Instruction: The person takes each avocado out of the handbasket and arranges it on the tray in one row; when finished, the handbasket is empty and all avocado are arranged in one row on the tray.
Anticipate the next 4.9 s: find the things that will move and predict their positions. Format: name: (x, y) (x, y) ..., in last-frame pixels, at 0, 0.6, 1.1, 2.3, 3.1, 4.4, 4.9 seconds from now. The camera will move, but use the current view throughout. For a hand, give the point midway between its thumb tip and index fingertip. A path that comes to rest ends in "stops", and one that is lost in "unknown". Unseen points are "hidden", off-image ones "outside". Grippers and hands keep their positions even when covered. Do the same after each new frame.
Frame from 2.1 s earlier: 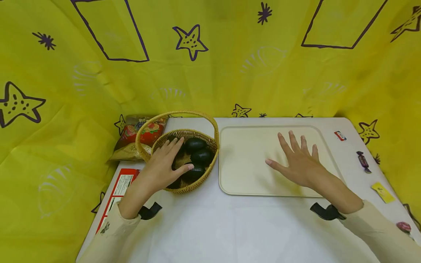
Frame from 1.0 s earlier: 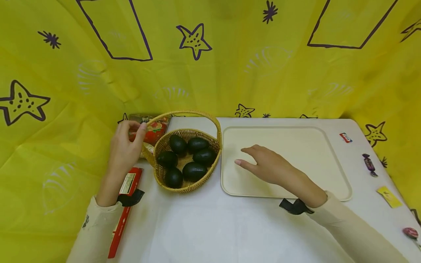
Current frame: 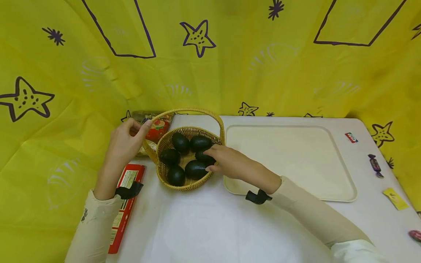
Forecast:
dark green avocado: (204, 157) (201, 156) (199, 154) (202, 154) (203, 155) (206, 152) (238, 148)
right hand: (209, 162) (209, 156) (204, 152) (203, 152) (205, 154) (211, 151) (243, 150)

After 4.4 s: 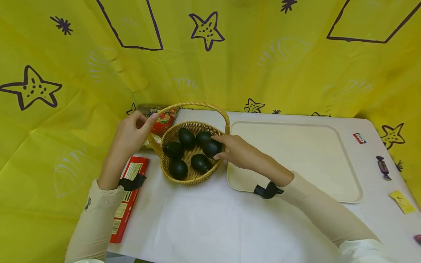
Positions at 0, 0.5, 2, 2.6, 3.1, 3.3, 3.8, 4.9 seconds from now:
dark green avocado: (212, 148) (244, 146) (236, 149) (237, 149) stops
right hand: (216, 147) (248, 148) (239, 150) (241, 151) (244, 150) (245, 150) (221, 155) (197, 162)

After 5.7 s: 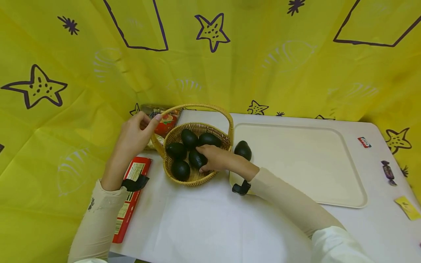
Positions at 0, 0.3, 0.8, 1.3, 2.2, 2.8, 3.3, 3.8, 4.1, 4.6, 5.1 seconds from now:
dark green avocado: (197, 159) (199, 157) (199, 157) (202, 154) (263, 151) (265, 154) (261, 153) (258, 153) (259, 153) stops
right hand: (200, 159) (202, 158) (202, 158) (205, 155) (269, 154) (271, 155) (265, 156) (261, 155) (262, 155) (264, 153) (240, 156)

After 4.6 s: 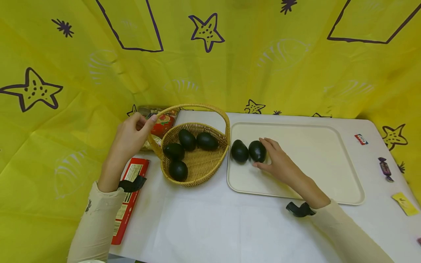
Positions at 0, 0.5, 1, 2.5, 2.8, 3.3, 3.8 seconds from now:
dark green avocado: (178, 170) (178, 170) (178, 170) (175, 170) (176, 170) (177, 170) (181, 160)
right hand: (260, 152) (237, 155) (202, 157) (181, 172) (181, 174) (179, 168) (186, 160)

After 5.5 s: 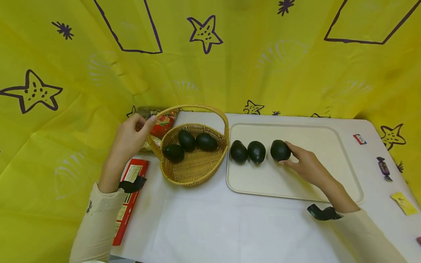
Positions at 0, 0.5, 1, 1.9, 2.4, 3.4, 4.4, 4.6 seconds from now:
right hand: (286, 152) (280, 154) (279, 154) (271, 149) (228, 156) (177, 153) stops

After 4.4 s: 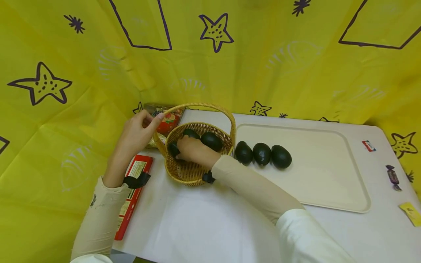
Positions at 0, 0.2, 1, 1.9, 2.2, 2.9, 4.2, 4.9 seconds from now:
dark green avocado: (174, 149) (176, 152) (176, 153) (178, 154) (179, 153) (197, 152) (304, 147) (302, 156)
right hand: (181, 154) (182, 152) (181, 154) (182, 156) (183, 153) (202, 151) (313, 148) (307, 158)

